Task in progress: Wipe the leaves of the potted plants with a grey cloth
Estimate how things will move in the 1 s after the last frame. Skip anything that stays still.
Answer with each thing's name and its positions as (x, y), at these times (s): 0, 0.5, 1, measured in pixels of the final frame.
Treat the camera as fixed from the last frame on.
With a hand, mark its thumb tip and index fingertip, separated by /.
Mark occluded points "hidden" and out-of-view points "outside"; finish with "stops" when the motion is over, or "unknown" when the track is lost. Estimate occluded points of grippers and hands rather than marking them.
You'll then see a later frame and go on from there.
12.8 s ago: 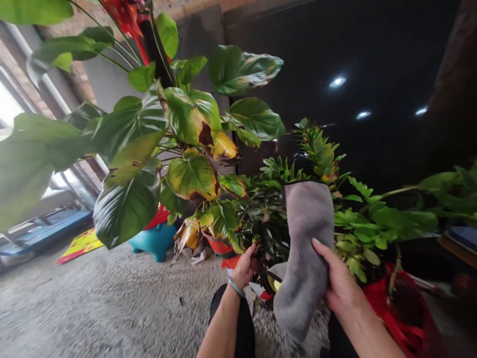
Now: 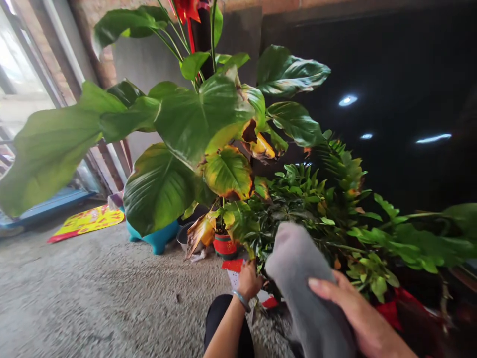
grey cloth: (309, 293) (307, 289) (299, 308)
right hand: (310, 278)/(306, 275) (312, 283)/(309, 279) (317, 314)/(309, 305)

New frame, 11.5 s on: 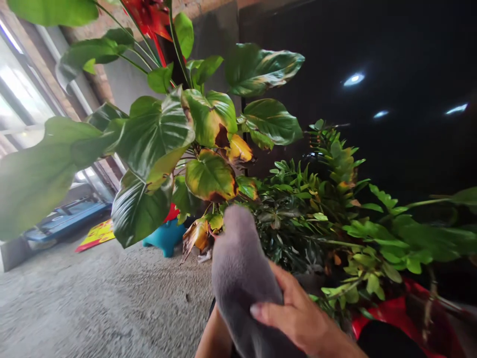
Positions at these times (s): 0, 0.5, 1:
grey cloth: (244, 283) (244, 292) (269, 308)
right hand: (255, 308)/(244, 269) (259, 322)/(248, 283) (285, 329)/(274, 297)

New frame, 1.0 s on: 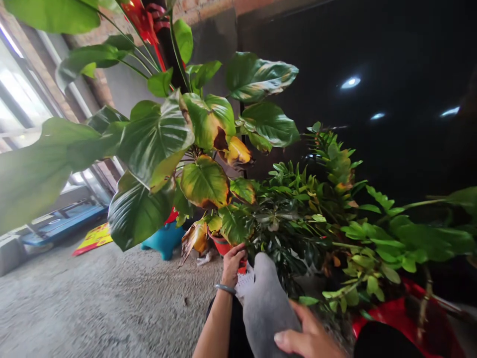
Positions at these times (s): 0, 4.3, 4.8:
grey cloth: (268, 310) (274, 310) (282, 308)
right hand: (285, 332)/(273, 299) (282, 303)/(273, 295) (286, 353)/(284, 323)

